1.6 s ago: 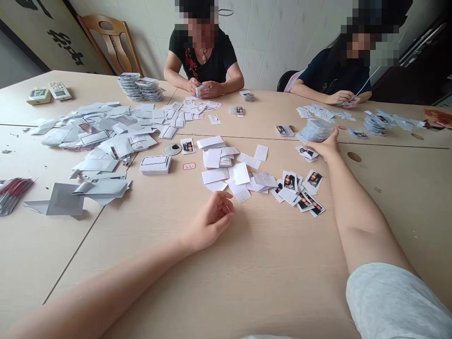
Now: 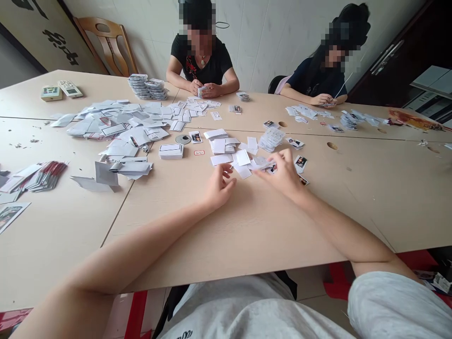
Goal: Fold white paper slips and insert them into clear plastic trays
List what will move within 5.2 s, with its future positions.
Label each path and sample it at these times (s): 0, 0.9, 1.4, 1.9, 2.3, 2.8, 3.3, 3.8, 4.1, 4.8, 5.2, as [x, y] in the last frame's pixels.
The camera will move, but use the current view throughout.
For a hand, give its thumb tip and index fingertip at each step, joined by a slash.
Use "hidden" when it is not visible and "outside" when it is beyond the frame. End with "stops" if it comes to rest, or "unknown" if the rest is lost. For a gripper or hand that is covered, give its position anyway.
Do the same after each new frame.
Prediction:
clear plastic tray: [260, 165] [248, 197] [248, 194] [248, 193] [245, 193] [246, 193] stops
dark picture sticker: [301, 163] [301, 163] [298, 162] [313, 147] [244, 167] [241, 184] [240, 178] [243, 180] [248, 188] [231, 190] [235, 193]
white backing paper slip: hidden hidden hidden hidden hidden hidden hidden [257, 177] [266, 176] [278, 149] [275, 153]
left hand: [236, 181]/[234, 173] [242, 207]/[255, 196] [239, 204]/[255, 196] [239, 203]/[253, 197] [243, 191]/[243, 188] [245, 189]/[241, 188] [243, 186]/[238, 190] [244, 187]/[240, 191] [245, 192]/[240, 196] [240, 190]/[233, 195] [247, 200]/[243, 194]
right hand: [257, 172]/[264, 160] [289, 171]/[281, 163] [303, 162]/[304, 161] [321, 150]/[320, 150] [259, 191]/[254, 172] [255, 204]/[247, 184] [258, 199]/[249, 182] [268, 181]/[261, 175] [276, 171]/[270, 168] [276, 173]/[278, 161] [244, 201]/[243, 187]

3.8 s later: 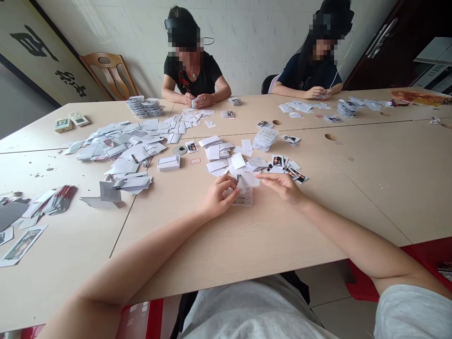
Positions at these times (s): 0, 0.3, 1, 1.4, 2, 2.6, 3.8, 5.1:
dark picture sticker: [239, 184] [244, 191] [228, 195] [232, 197] [262, 169] [246, 191] [251, 188] [246, 191]
white backing paper slip: [251, 179] [260, 177] [270, 149] [267, 153] stops
left hand: [239, 190]/[236, 195] [240, 196]/[237, 200] [236, 194]/[230, 199] [242, 203]/[239, 198] [239, 205]/[252, 200] [242, 192]/[239, 198] [247, 209]/[236, 190] [243, 196]/[238, 200]
right hand: [263, 182]/[255, 176] [270, 171]/[264, 169] [271, 173]/[272, 160] [240, 205]/[238, 190] [263, 173]/[264, 170] [250, 191]/[244, 193] [255, 186]/[252, 188] [252, 190]/[249, 191]

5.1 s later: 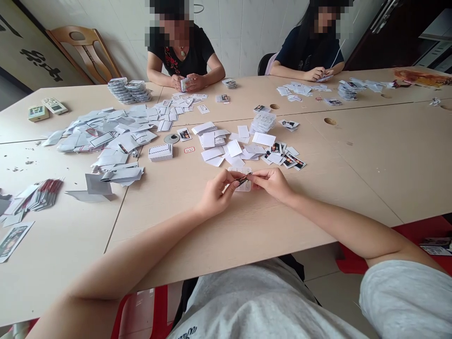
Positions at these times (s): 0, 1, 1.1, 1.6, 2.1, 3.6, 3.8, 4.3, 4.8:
left hand: [240, 184]/[234, 189] [237, 180]/[234, 183] [235, 177]/[232, 181] [235, 174]/[230, 175] [235, 174]/[230, 178] [236, 176]/[230, 182] stops
right hand: [248, 178]/[245, 179] [250, 178]/[248, 179] [250, 177]/[250, 179] [250, 175]/[250, 178] [249, 175]/[251, 179] [249, 174]/[258, 181] stops

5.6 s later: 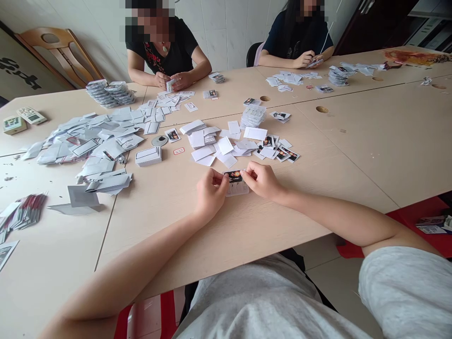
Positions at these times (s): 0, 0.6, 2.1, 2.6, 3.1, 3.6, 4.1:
clear plastic tray: [237, 185] [237, 179] [237, 185] [236, 184] [237, 180] [235, 177] [231, 174]
left hand: [227, 178]/[223, 183] [221, 173]/[212, 172] [233, 176]/[239, 183] [231, 174]/[238, 179] [236, 185]/[227, 187] [230, 182]/[225, 186] [225, 175]/[221, 178]
right hand: [243, 174]/[253, 179] [245, 169]/[261, 179] [235, 183]/[232, 178] [243, 173]/[233, 171] [244, 171]/[239, 162] [243, 168]/[244, 169] [242, 174]/[241, 175]

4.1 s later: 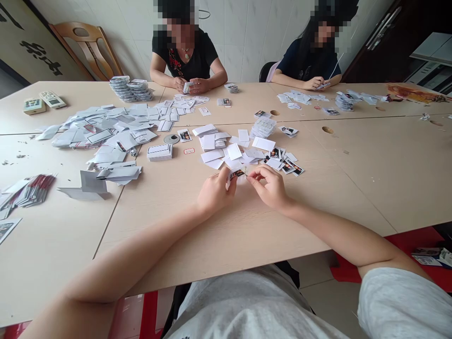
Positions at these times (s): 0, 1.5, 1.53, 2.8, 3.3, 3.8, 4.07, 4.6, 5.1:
clear plastic tray: [240, 178] [242, 180] [242, 180] [244, 183] [245, 184] [245, 185] [244, 184] [246, 193] [244, 191]
dark picture sticker: [237, 174] [242, 174] [242, 174] [244, 174] [244, 177] [243, 177] [243, 175] [247, 184] [246, 182]
left hand: [234, 179]/[229, 181] [235, 175]/[227, 185] [235, 175]/[227, 185] [237, 177]/[227, 186] [240, 178]/[229, 188] [239, 179]/[229, 189] [236, 176]/[233, 185] [243, 181]/[236, 191] [243, 178]/[240, 187]
right hand: [250, 179]/[250, 180] [252, 174]/[247, 173] [253, 174]/[247, 172] [253, 171]/[256, 177] [253, 172]/[258, 179] [253, 173]/[259, 180] [252, 171]/[262, 179] [252, 171]/[254, 190] [243, 187]/[243, 188]

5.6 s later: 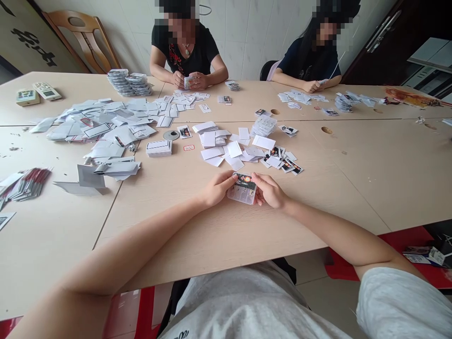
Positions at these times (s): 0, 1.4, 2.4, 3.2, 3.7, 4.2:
clear plastic tray: [242, 189] hidden [261, 112] stops
dark picture sticker: [244, 181] hidden [260, 111] stops
clear plastic tray: hidden hidden [244, 202] [248, 192] stops
picture sticker on white backing: hidden hidden [286, 166] [286, 166] [291, 169] [295, 135]
left hand: [241, 175]/[241, 184] [226, 164]/[232, 168] [244, 202]/[250, 190] [237, 200]/[254, 198] [237, 201]/[254, 198] [233, 201]/[252, 198]

